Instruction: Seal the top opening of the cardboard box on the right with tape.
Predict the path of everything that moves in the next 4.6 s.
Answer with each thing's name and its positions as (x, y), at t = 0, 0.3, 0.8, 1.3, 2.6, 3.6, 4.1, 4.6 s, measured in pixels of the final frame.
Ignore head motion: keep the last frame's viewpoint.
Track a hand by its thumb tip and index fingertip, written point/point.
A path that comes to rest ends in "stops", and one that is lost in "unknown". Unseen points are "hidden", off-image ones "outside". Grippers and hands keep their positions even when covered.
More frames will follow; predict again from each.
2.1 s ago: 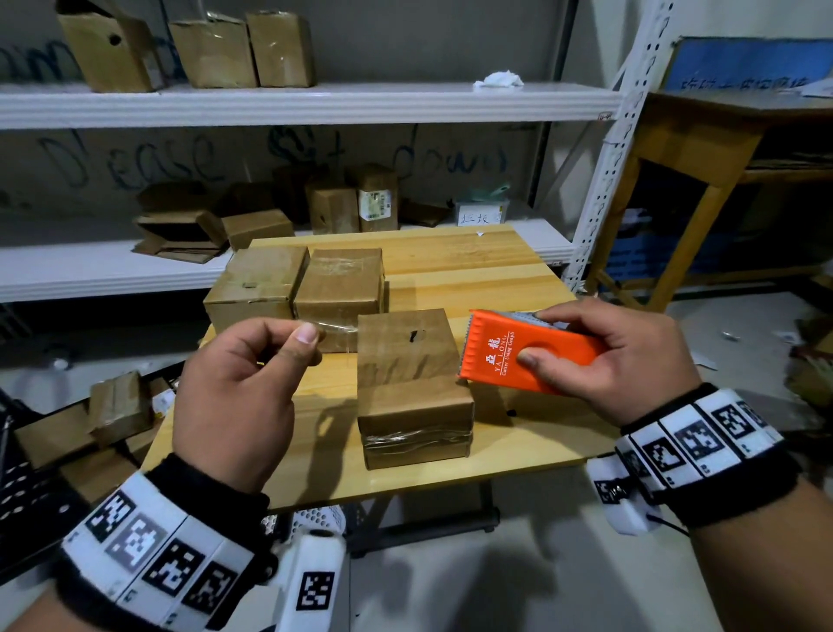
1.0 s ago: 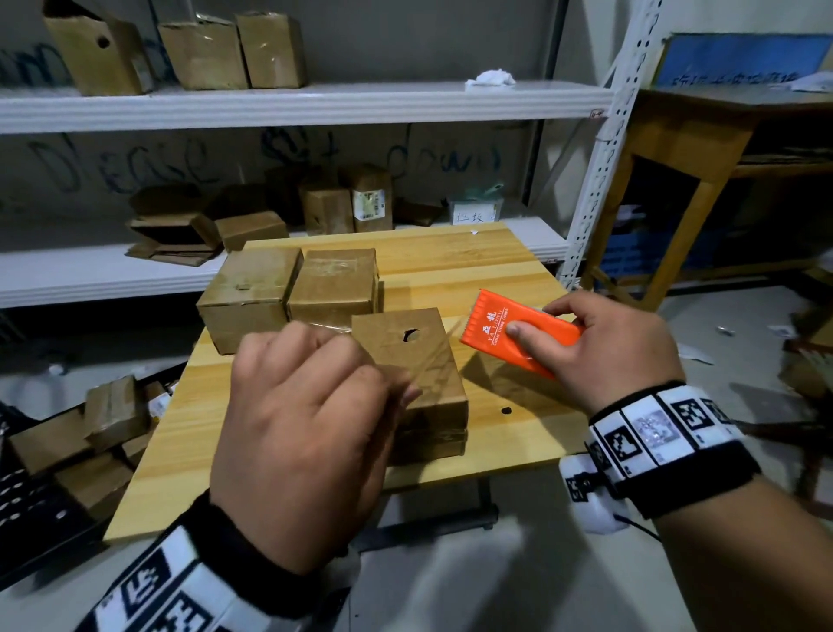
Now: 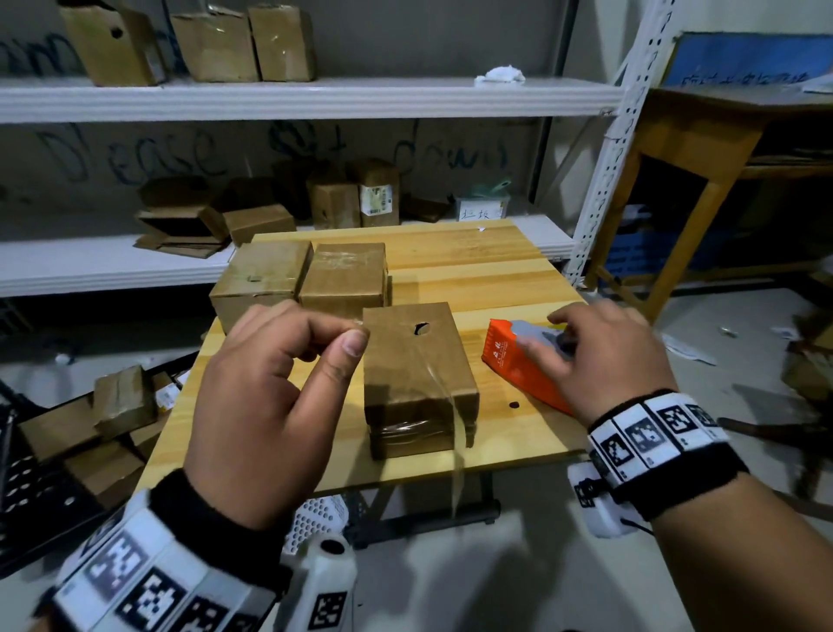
small cardboard box with a hole: (418, 377) (418, 377) (418, 377) (418, 377) (402, 392) (404, 401) stops
orange tape dispenser with tape roll: (531, 364) (561, 361) stops
strip of clear tape: (439, 387) (426, 381) (394, 353) (399, 359) (410, 354) stops
left hand: (358, 339)/(363, 347) (367, 345)/(373, 350) (326, 324)/(336, 337) (325, 342)/(338, 353) (351, 341)/(315, 344) (359, 343)/(368, 354) (372, 343)/(373, 364) (370, 341)/(368, 368)
right hand: (518, 335)/(551, 323) (455, 377)/(460, 318) (455, 370)/(459, 376) (464, 344)/(467, 364) (471, 344)/(480, 372) (460, 354)/(450, 378) (453, 352)/(458, 386) (455, 376)/(469, 360)

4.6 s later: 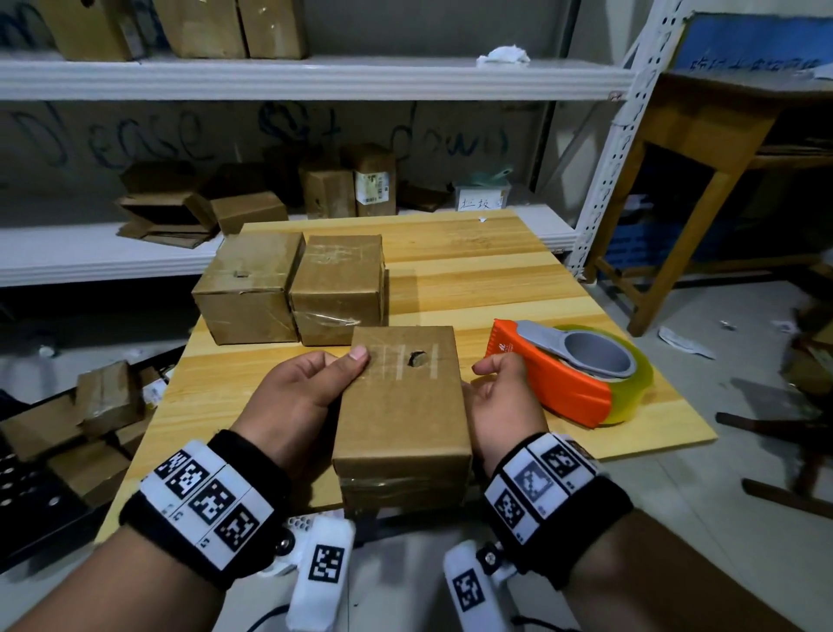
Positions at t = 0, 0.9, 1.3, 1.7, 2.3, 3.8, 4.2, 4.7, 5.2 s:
small cardboard box with a hole: (404, 413) (392, 411) (397, 419) (398, 420) (398, 425) (398, 419) (405, 395) (395, 379) (399, 379)
orange tape dispenser with tape roll: (573, 370) (573, 370) (573, 370) (573, 370) (573, 370) (573, 370) (573, 370) (573, 370) (534, 362)
left hand: (367, 346)/(364, 375) (371, 357)/(385, 336) (355, 335)/(363, 332) (372, 350)/(369, 341) (366, 355)/(379, 351) (344, 337)/(371, 341) (380, 386)/(372, 324) (359, 361)/(351, 321) (358, 364)/(341, 326)
right hand: (457, 381)/(472, 364) (413, 350)/(404, 343) (432, 331)/(409, 349) (416, 342)/(411, 346) (397, 386)/(400, 354) (438, 360)/(431, 353) (441, 335)/(451, 334) (438, 342)/(457, 332) (514, 320)/(537, 306)

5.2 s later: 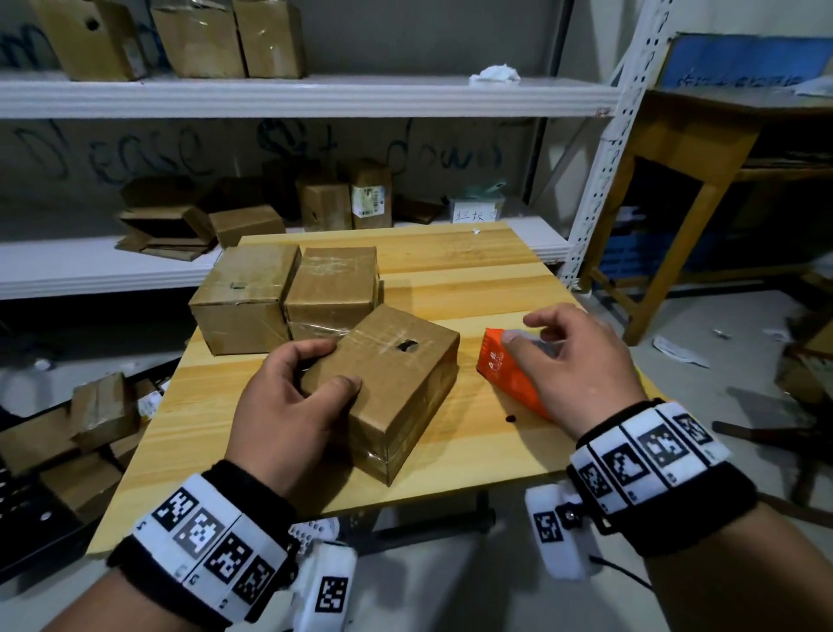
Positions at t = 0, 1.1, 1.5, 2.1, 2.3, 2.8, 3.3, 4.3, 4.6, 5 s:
small cardboard box with a hole: (389, 387) (406, 384) (404, 389) (377, 399) stops
orange tape dispenser with tape roll: (523, 370) (545, 351) (529, 375) (516, 381) (499, 378) (467, 383) (459, 385) (477, 384) (479, 385) (501, 384)
left hand: (350, 373)/(334, 336) (374, 381)/(373, 351) (372, 384)/(369, 361) (356, 361)/(357, 340) (340, 317)/(364, 318) (389, 349)/(409, 374) (380, 347)/(386, 376) (350, 334)/(359, 356) (348, 336)/(357, 358) (317, 324)/(327, 350)
right hand: (503, 329)/(526, 315) (562, 305)/(553, 318) (534, 297)/(530, 349) (513, 311)/(510, 348) (505, 318)/(501, 348) (466, 347)/(472, 357) (461, 358)/(461, 351) (475, 361)/(471, 350) (478, 365)/(477, 357) (497, 358)/(497, 361)

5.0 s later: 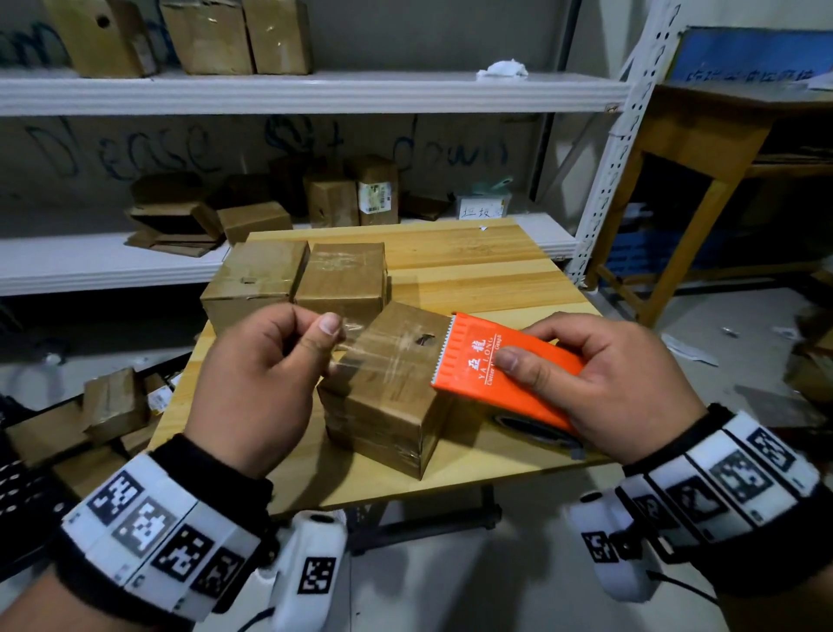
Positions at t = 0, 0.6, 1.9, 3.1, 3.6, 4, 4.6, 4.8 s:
orange tape dispenser with tape roll: (513, 377) (527, 381) (569, 368) (574, 315) (577, 317) (575, 329) (565, 336) (561, 336)
left hand: (330, 317)/(339, 343) (317, 316)/(326, 343) (299, 310)/(314, 341) (271, 319)/(287, 343) (297, 337)/(312, 361) (330, 355)/(328, 385) (365, 367)/(357, 401) (367, 369)/(359, 399)
right hand: (511, 350)/(509, 355) (521, 360)/(522, 366) (566, 343)/(568, 355) (564, 298)/(577, 292) (566, 294)/(586, 302) (557, 308)/(584, 318) (544, 311)/(577, 322) (542, 312)/(573, 319)

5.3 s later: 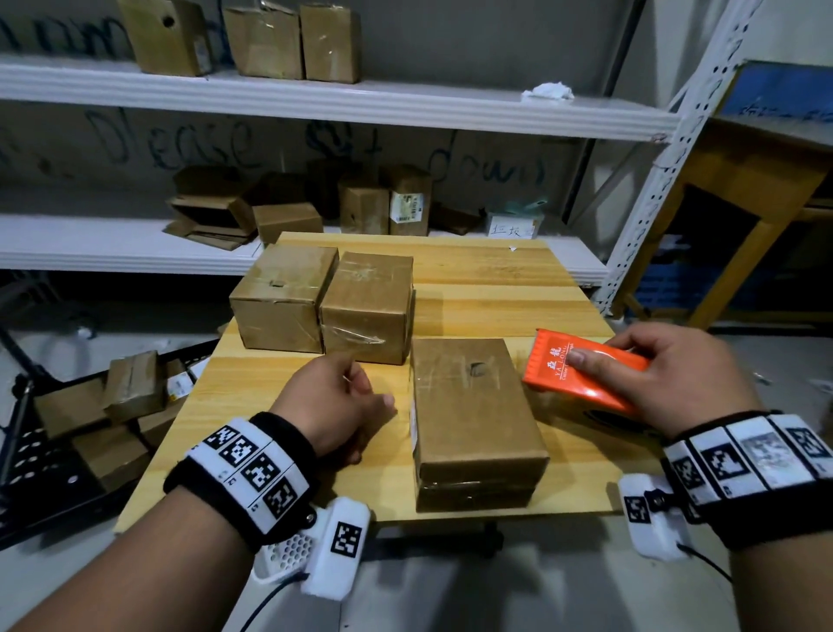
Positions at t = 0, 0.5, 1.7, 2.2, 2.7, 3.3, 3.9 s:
small cardboard box with a hole: (474, 421) (485, 421) (398, 429) (413, 433) (393, 433) (375, 427) (365, 418)
orange tape dispenser with tape roll: (590, 377) (588, 375) (552, 428) (562, 438) (545, 441) (501, 429) (496, 426)
left hand: (396, 397)/(370, 394) (434, 365)/(421, 373) (403, 380)/(398, 381) (402, 378)/(400, 385) (404, 384)/(396, 388) (405, 385)/(390, 338) (412, 438)/(377, 328)
right hand: (565, 352)/(601, 360) (566, 355)/(599, 362) (526, 358)/(543, 389) (541, 372)/(553, 399) (517, 373)/(540, 402) (475, 361)/(511, 395) (475, 351)/(486, 393)

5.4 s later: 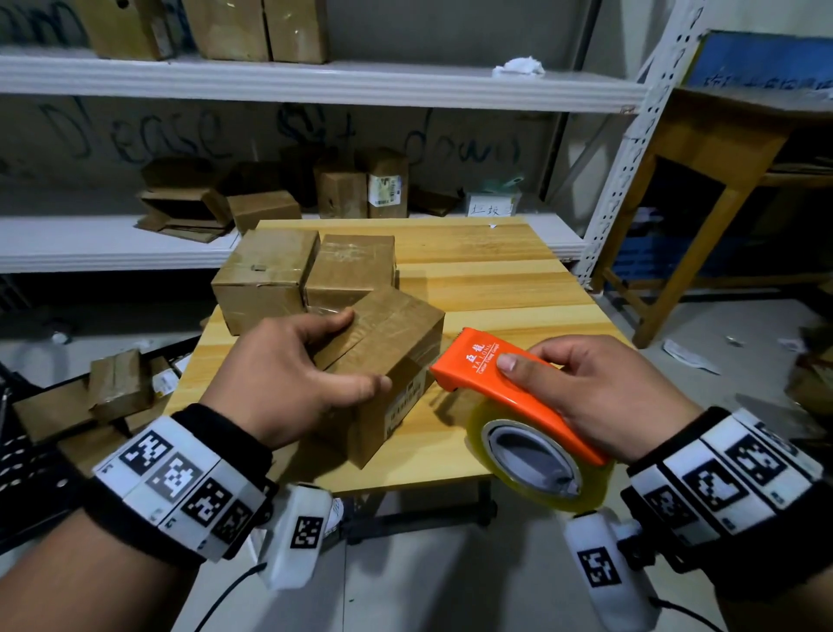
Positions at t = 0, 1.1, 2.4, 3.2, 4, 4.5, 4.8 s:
small cardboard box with a hole: (381, 369) (381, 381) (366, 370) (378, 383) (384, 382) (394, 383) (383, 383)
orange tape dispenser with tape roll: (523, 416) (507, 410) (504, 420) (501, 420) (507, 441) (525, 443) (544, 442)
left hand: (391, 381)/(355, 300) (376, 361)/(348, 314) (326, 329)/(331, 348) (404, 417)/(359, 328) (416, 434)/(369, 328) (411, 411)/(368, 333) (398, 384)/(358, 322)
right hand: (497, 351)/(507, 387) (490, 344)/(489, 375) (472, 351)/(486, 385) (475, 351)/(488, 386) (476, 370)/(488, 406) (492, 375)/(510, 408) (510, 375)/(522, 407)

